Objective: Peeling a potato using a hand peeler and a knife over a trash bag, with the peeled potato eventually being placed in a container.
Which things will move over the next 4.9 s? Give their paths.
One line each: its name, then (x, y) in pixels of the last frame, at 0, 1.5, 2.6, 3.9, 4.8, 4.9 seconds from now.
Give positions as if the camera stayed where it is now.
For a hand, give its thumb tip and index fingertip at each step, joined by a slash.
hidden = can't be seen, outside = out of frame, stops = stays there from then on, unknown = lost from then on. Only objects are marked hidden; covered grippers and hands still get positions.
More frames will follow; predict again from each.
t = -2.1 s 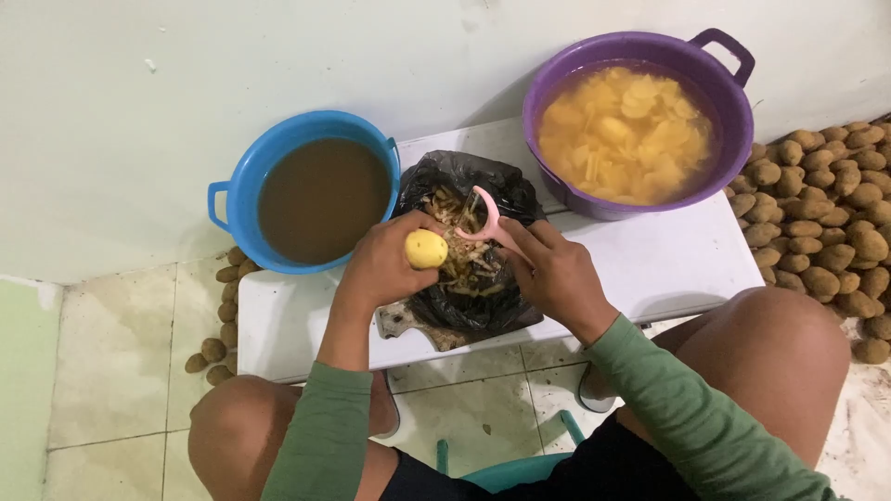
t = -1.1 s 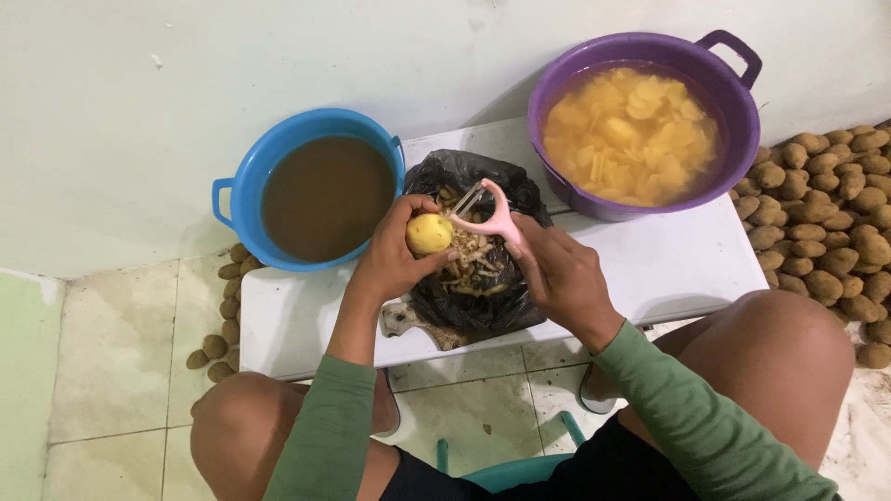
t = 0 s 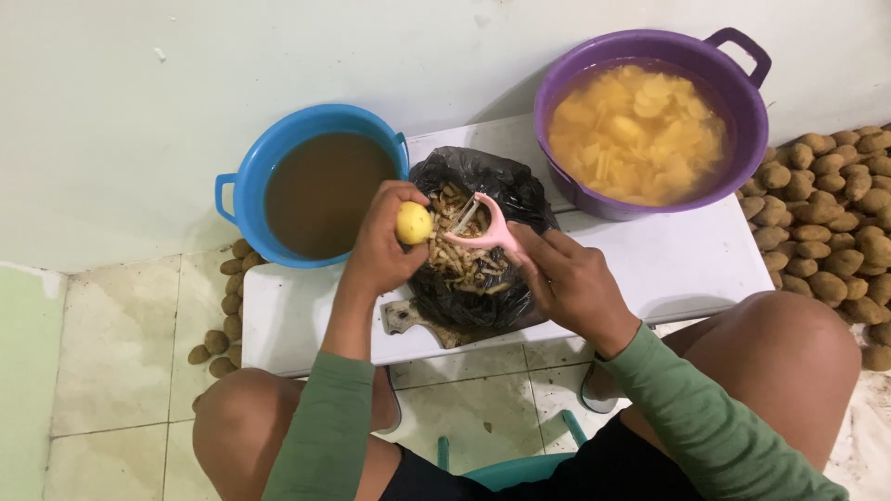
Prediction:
peeled yellow potato: (412, 223) (447, 232) (440, 228) (439, 243) (441, 234) (442, 233)
left hand: (418, 245)/(426, 204) (463, 254)/(459, 205) (452, 255)/(454, 203) (455, 268)/(455, 215) (454, 252)/(453, 214) (459, 255)/(449, 213)

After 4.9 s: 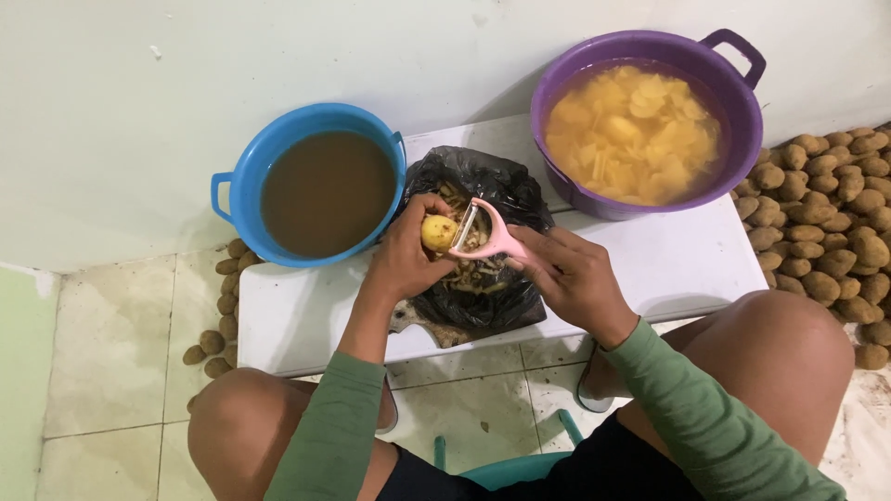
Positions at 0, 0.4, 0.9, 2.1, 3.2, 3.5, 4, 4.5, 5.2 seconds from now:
peeled yellow potato: (439, 232) (443, 231) (442, 236) (437, 234) (418, 222) (436, 232) (431, 236) (423, 237) (420, 252)
pink hand peeler: (500, 241) (497, 243) (483, 244) (481, 241) (485, 236) (485, 238) (484, 238) (482, 239) (487, 246)
left hand: (456, 254)/(446, 212) (449, 257)/(453, 213) (460, 259)/(455, 218) (454, 257)/(445, 217) (437, 246)/(435, 200) (448, 259)/(450, 215) (449, 259)/(446, 228) (450, 268)/(444, 233) (431, 290)/(436, 263)
right hand: (516, 257)/(509, 227) (511, 260)/(505, 229) (497, 260)/(492, 237) (498, 261)/(492, 234) (499, 254)/(493, 229) (502, 258)/(496, 233) (500, 255)/(493, 227) (503, 257)/(494, 229) (511, 257)/(494, 234)

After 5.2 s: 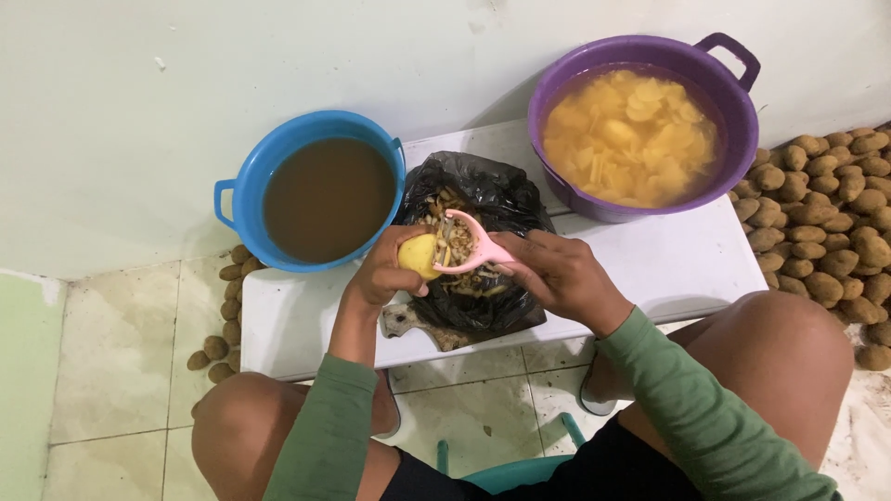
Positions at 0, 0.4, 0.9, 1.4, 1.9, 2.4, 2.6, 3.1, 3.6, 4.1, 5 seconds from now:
peeled yellow potato: (419, 256) (420, 276) (394, 269) (432, 244) (435, 240) (430, 237) (401, 224) (433, 243) (431, 264) (415, 258) (438, 241)
pink hand peeler: (484, 249) (487, 261) (515, 234) (491, 239) (488, 241) (489, 244) (507, 236) (489, 244) (496, 256) (523, 232) (499, 245)
left hand: (430, 293)/(435, 266) (415, 311)/(426, 294) (378, 308)/(409, 290) (455, 270)/(450, 234) (455, 258)/(449, 225) (442, 255)/(444, 220) (420, 240)/(413, 205) (455, 265)/(447, 228) (434, 298)/(443, 275) (416, 299)/(432, 268) (445, 258)/(451, 215)
right hand: (508, 260)/(492, 237) (509, 266)/(491, 247) (532, 241)/(518, 226) (510, 251)/(497, 226) (509, 252)/(496, 233) (512, 254)/(497, 233) (525, 246)/(513, 225) (512, 258)/(499, 233) (516, 264)/(500, 243) (539, 241)/(524, 219) (520, 254)/(505, 231)

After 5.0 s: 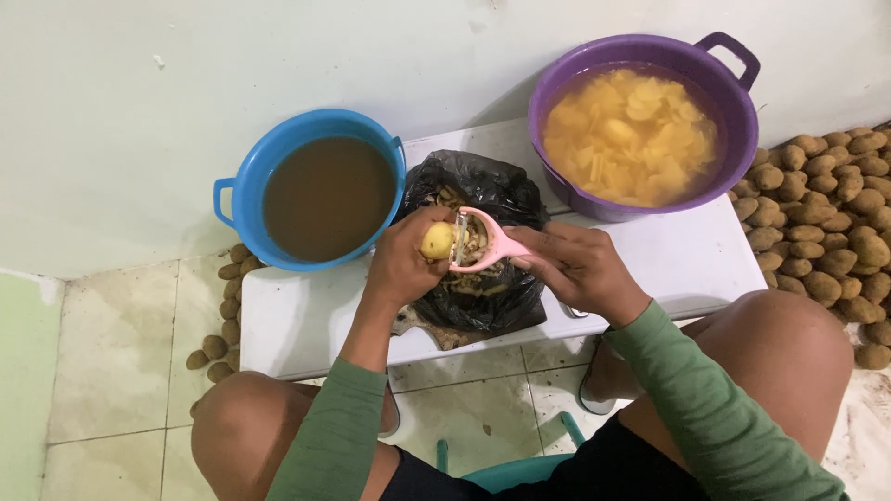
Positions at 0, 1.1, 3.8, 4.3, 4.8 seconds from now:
peeled yellow potato: (439, 241) (428, 220) (415, 237) (436, 245) (427, 244)
pink hand peeler: (500, 245) (518, 226) (524, 242) stops
kitchen knife: (556, 275) (556, 275) (556, 275) (557, 272) (571, 264)
left hand: (446, 257)/(451, 214) (445, 229)/(426, 184) (440, 254)/(418, 214) (453, 257)/(434, 220) (443, 257)/(429, 220)
right hand: (521, 254)/(505, 231) (532, 241)/(527, 216) unknown

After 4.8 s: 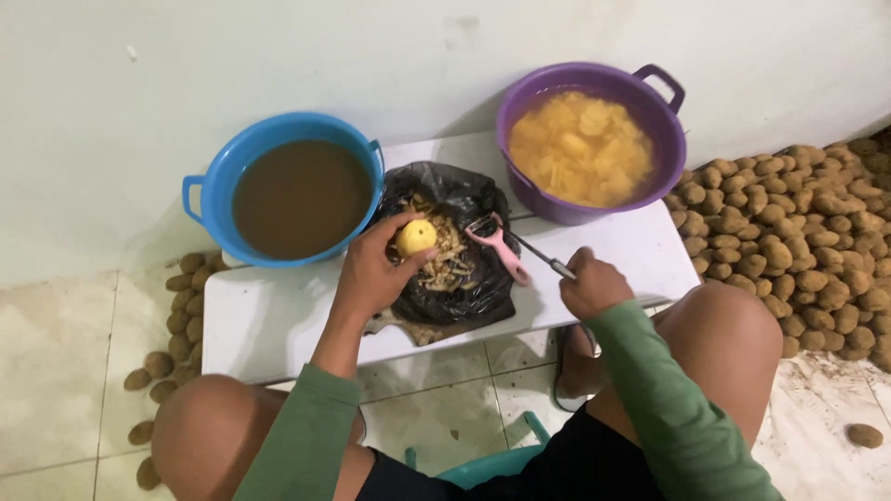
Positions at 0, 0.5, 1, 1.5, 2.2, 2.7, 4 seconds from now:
peeled yellow potato: (416, 238) (417, 230) (407, 229) (409, 229) (410, 229) (413, 217) (416, 215)
kitchen knife: (546, 259) (502, 183) (500, 221) (493, 227) stops
left hand: (432, 250)/(418, 216) (430, 238)/(420, 203) (434, 237)/(414, 208) (432, 239)/(418, 210) (431, 241)/(420, 207) (428, 225)/(413, 193) (429, 229)/(410, 192)
right hand: (565, 285)/(574, 275) (518, 210)/(520, 195) (519, 242)/(519, 226) (515, 250)/(508, 228) (516, 252)/(507, 231) (507, 258)/(501, 236) (498, 256)/(497, 240)

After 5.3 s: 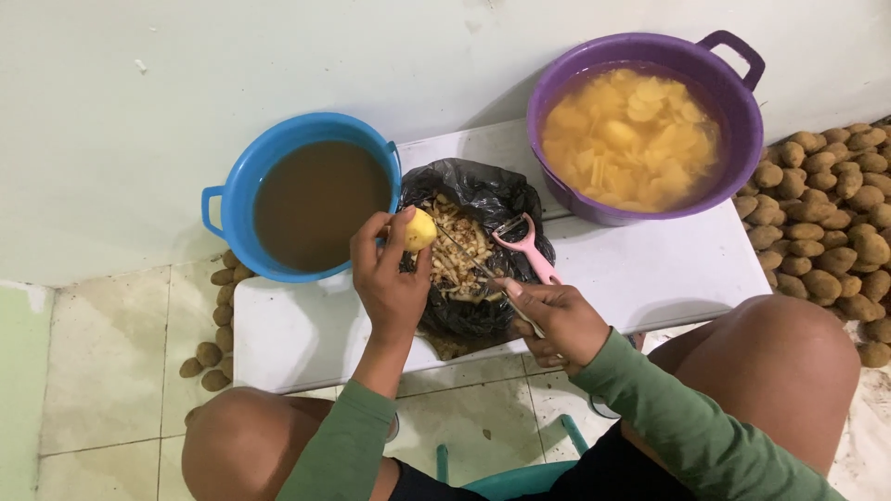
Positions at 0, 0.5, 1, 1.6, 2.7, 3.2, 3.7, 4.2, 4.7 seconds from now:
peeled yellow potato: (418, 230) (432, 234) (435, 239) (432, 244) stops
kitchen knife: (497, 283) (510, 260) (516, 254) (514, 255) (501, 275) (506, 268) stops
left hand: (424, 239)/(409, 209) (441, 247)/(424, 206) (428, 244)/(428, 209) (446, 258)/(430, 214) (432, 253)/(416, 219) (447, 262)/(429, 218) stops
right hand: (512, 283)/(492, 287) (524, 266)/(523, 255) (536, 264)/(526, 249) (530, 268)/(529, 247) (521, 282)/(515, 262) (530, 268)/(516, 257) (539, 265)/(520, 258) (533, 273)/(519, 270) (532, 274)/(520, 268)

